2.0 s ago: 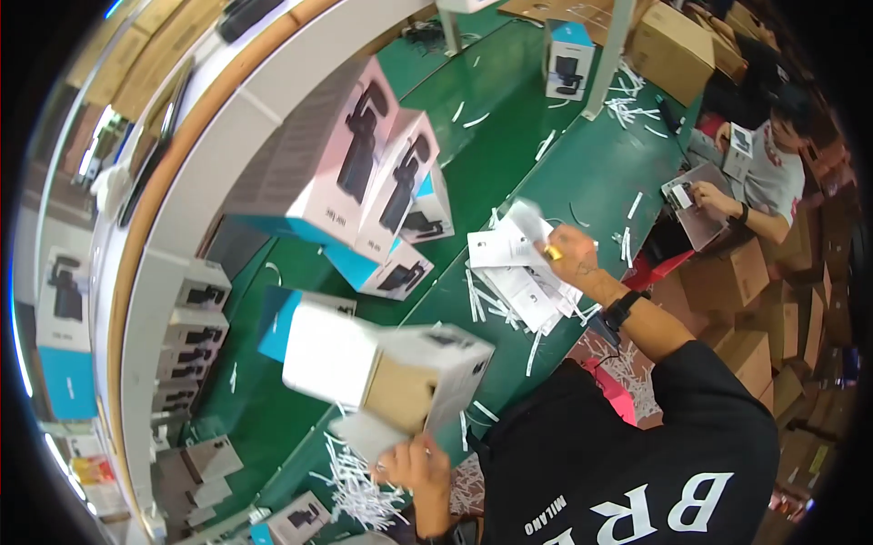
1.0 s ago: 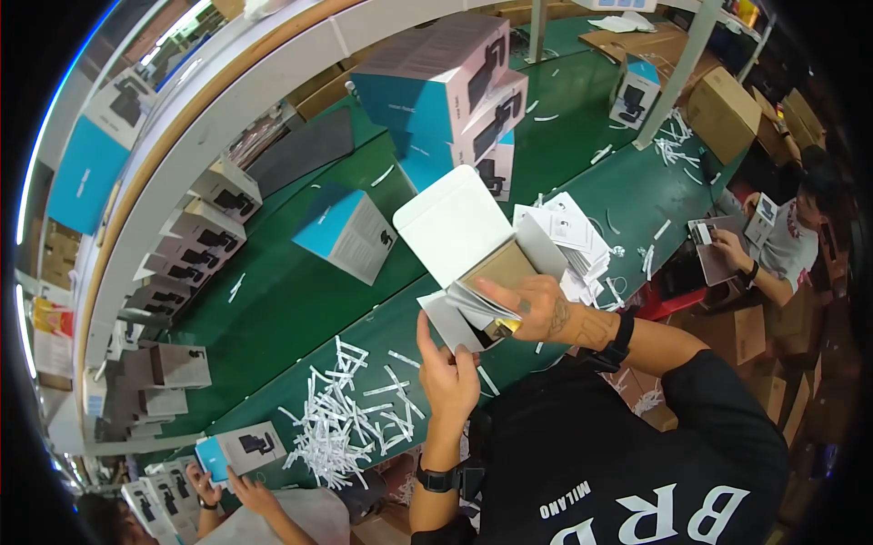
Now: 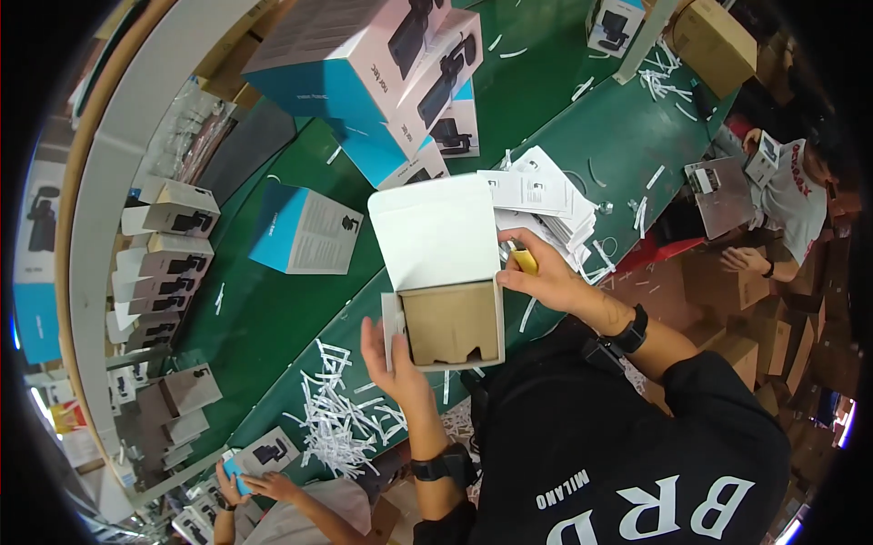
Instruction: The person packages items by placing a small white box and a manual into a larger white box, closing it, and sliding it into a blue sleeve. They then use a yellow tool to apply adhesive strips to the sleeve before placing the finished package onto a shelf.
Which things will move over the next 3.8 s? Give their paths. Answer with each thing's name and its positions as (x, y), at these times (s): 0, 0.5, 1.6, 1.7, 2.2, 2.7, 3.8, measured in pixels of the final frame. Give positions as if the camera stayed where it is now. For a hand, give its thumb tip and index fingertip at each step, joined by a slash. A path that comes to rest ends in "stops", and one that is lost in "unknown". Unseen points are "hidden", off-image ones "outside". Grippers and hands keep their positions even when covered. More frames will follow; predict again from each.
yellow utility knife: (522, 259) (532, 273) (507, 254) (505, 249) (496, 256) (505, 253) (512, 261)
left hand: (404, 340)/(376, 325) (403, 334)/(390, 324) (498, 340)/(465, 307) stops
right hand: (499, 276)/(497, 244) (512, 294)/(500, 259) (500, 262)/(502, 252) (498, 258)/(502, 250) (503, 264)/(499, 251) (505, 261)/(507, 253) (511, 271)/(517, 272)

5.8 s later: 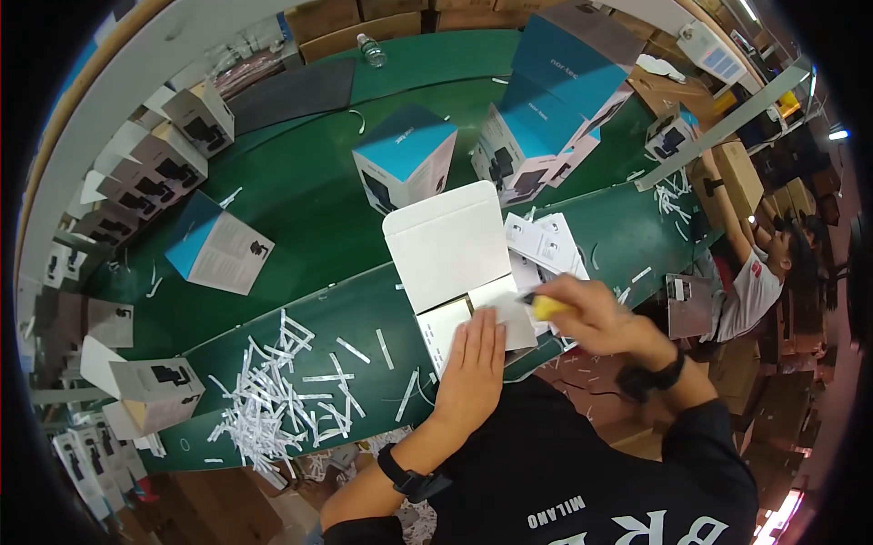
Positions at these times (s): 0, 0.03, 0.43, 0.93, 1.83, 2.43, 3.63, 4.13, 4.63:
white and blue product box: (464, 300) (462, 302) (468, 308) (467, 302) (470, 293) (481, 317) (482, 322) (482, 316) (476, 297)
yellow utility knife: (546, 307) (520, 312) (456, 328) (458, 328) (434, 339) (551, 244) (534, 327) (648, 340) (544, 271)
white adhesive backing strip: hidden hidden hidden hidden hidden hidden (497, 340) (574, 397) hidden
left hand: (501, 369)/(496, 328) (500, 370)/(496, 330) (499, 378)/(504, 346) (499, 378)/(505, 353) (493, 383)/(502, 353) (511, 379)/(507, 339) (499, 348)/(512, 333) (496, 352)/(502, 332) (475, 327)/(458, 305)
right hand: (562, 322)/(545, 294) (535, 329)/(518, 302) (465, 330)/(470, 320) (463, 329)/(470, 325) (435, 351)/(433, 331) (538, 273)/(512, 246) (527, 341)/(535, 340) (619, 343)/(600, 358) (526, 314)/(518, 264)

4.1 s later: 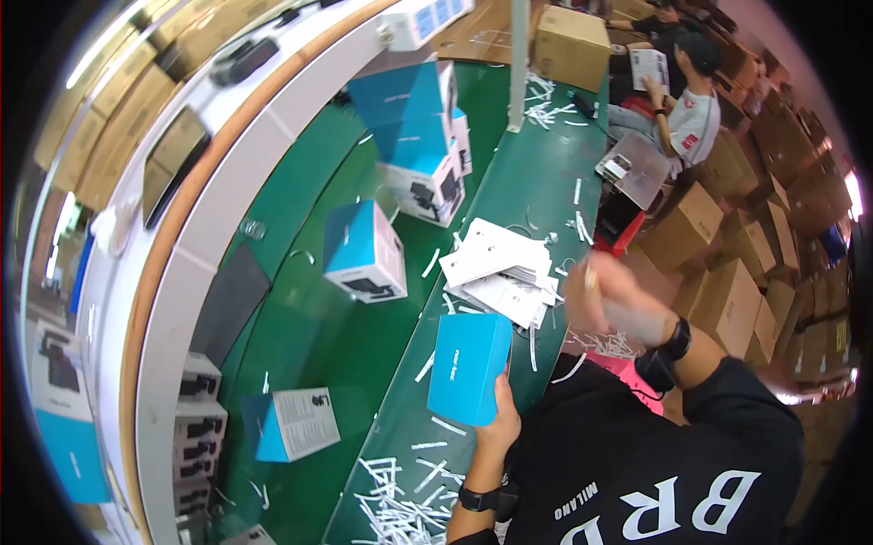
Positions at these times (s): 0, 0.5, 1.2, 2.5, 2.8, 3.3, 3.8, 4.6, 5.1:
white and blue product box: (469, 368) (451, 365) (454, 369) (464, 360) (433, 238) (407, 150) (418, 133) stops
white and blue product box: (248, 537) (248, 537) (248, 537) (248, 537) (248, 537) (248, 537) (248, 537) outside (339, 513)
yellow utility knife: (589, 279) (481, 302) (498, 337) (504, 309) (567, 260) (586, 294) (522, 299) (545, 304) (508, 275)
left hand: (502, 378)/(496, 361) (475, 376)/(453, 370) (485, 406)/(448, 402) (477, 418)/(436, 360) (400, 311)/(349, 275) (352, 189)/(340, 200) (318, 304)/(288, 296) outside outside
right hand: (567, 307)/(567, 324) (495, 340)/(460, 314) (502, 351)/(476, 341) (501, 324)/(490, 320) (551, 275)/(550, 277) (567, 310)/(568, 311) (516, 322)/(515, 319) (542, 317)/(543, 315) (509, 285)/(515, 274)

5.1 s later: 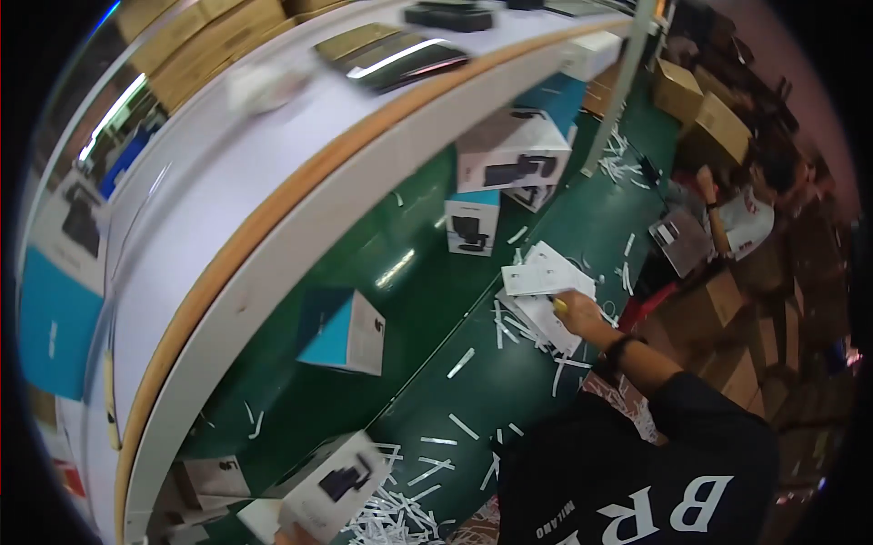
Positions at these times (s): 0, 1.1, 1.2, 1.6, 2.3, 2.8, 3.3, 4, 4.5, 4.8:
white and blue product box: (327, 490) (530, 368) (521, 367) (494, 379) (517, 364) (513, 369) (517, 369) (503, 367) stops
yellow utility knife: (559, 305) (578, 321) (569, 319) (590, 362) (544, 420) (557, 403) (573, 336) (563, 314) (557, 319) (543, 326)
white paper manual: (548, 311) (553, 294) (545, 286) (545, 350) (503, 414) hidden hidden hidden hidden hidden
left hand: (307, 523)/(292, 520) (528, 408)/(497, 386) (511, 420)/(485, 396) (500, 439)/(481, 424) (512, 430)/(499, 426) (508, 431)/(501, 430) (592, 365)/(547, 346) (571, 372)/(544, 351) (567, 374)/(543, 353) unknown
right hand: (558, 315)/(565, 306) (561, 324)/(560, 331) (554, 323)/(553, 330) (567, 362)/(571, 360) (541, 423)/(539, 413) (548, 406)/(536, 392) (571, 356)/(545, 330) (568, 323)/(559, 314) (560, 329)/(555, 325) (552, 330)/(548, 319)

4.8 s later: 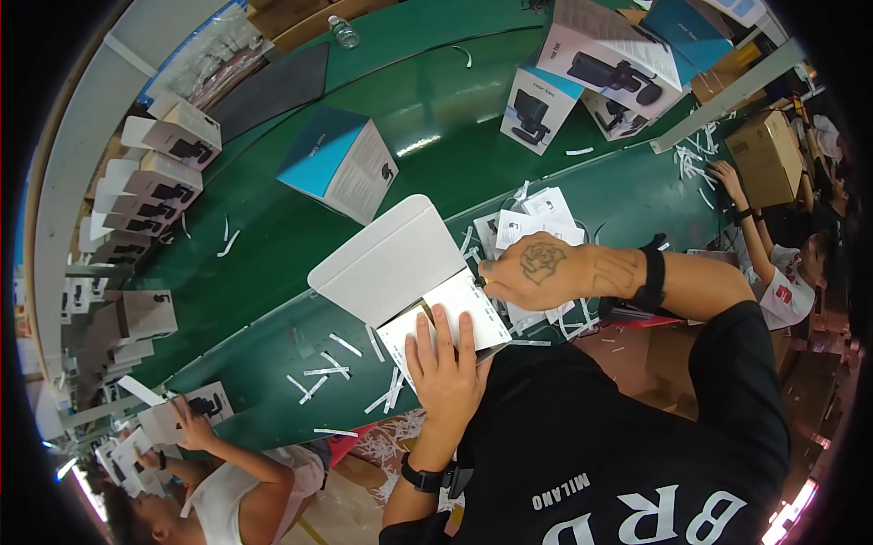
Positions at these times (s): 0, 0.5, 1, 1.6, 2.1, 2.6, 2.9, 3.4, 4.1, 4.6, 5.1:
white and blue product box: (427, 303) (429, 303) (425, 305) (425, 305) (428, 300) (428, 286) (426, 296) (424, 305) (457, 340) (462, 324) (450, 338)
yellow utility knife: (484, 282) (580, 333) (548, 365) (416, 326) (388, 355) (386, 331) (374, 347) (501, 322) (551, 307) (550, 341) (528, 385)
white adhesive backing strip: hidden hidden hidden hidden hidden hidden hidden hidden (460, 353) (483, 348) (472, 358)
right hand: (490, 294)/(497, 276) (589, 364)/(598, 329) (554, 372)/(525, 350) (418, 337)/(411, 317) (399, 359)/(391, 345) (388, 343)/(390, 328) (396, 352)/(397, 339) (487, 336)/(493, 314) (524, 341)/(511, 318) (540, 356)/(546, 324) (515, 365)/(517, 348)

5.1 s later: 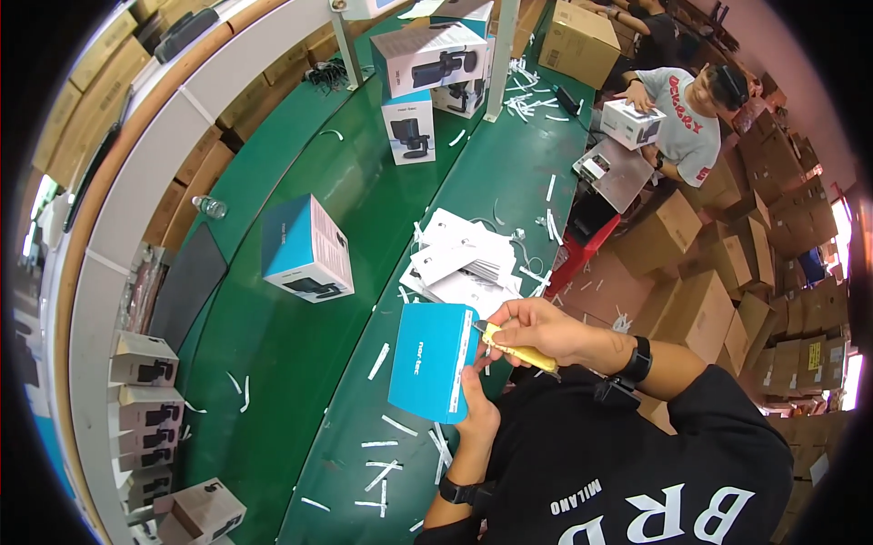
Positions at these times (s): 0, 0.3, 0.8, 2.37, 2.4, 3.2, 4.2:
white and blue product box: (434, 361) (431, 361) (432, 364) (413, 342) (415, 342) (417, 337) (319, 357)
yellow utility knife: (516, 347) (489, 328) (482, 359) (486, 341) (488, 342) (484, 358) (555, 234)
white adhesive backing strip: (461, 362) (458, 364) (454, 391) hidden hidden hidden hidden
left hand: (468, 368)/(459, 340) (462, 369)/(455, 341) (465, 373)/(459, 352) (421, 388)/(388, 366) (422, 389)/(389, 366) (452, 367)/(426, 311) (302, 400)/(265, 380)
right hand: (492, 340)/(487, 331) (489, 336)/(488, 316) (487, 364)/(487, 353) (469, 354)/(457, 326) (471, 354)/(458, 327) (464, 360)/(459, 348) (536, 243)/(539, 245)

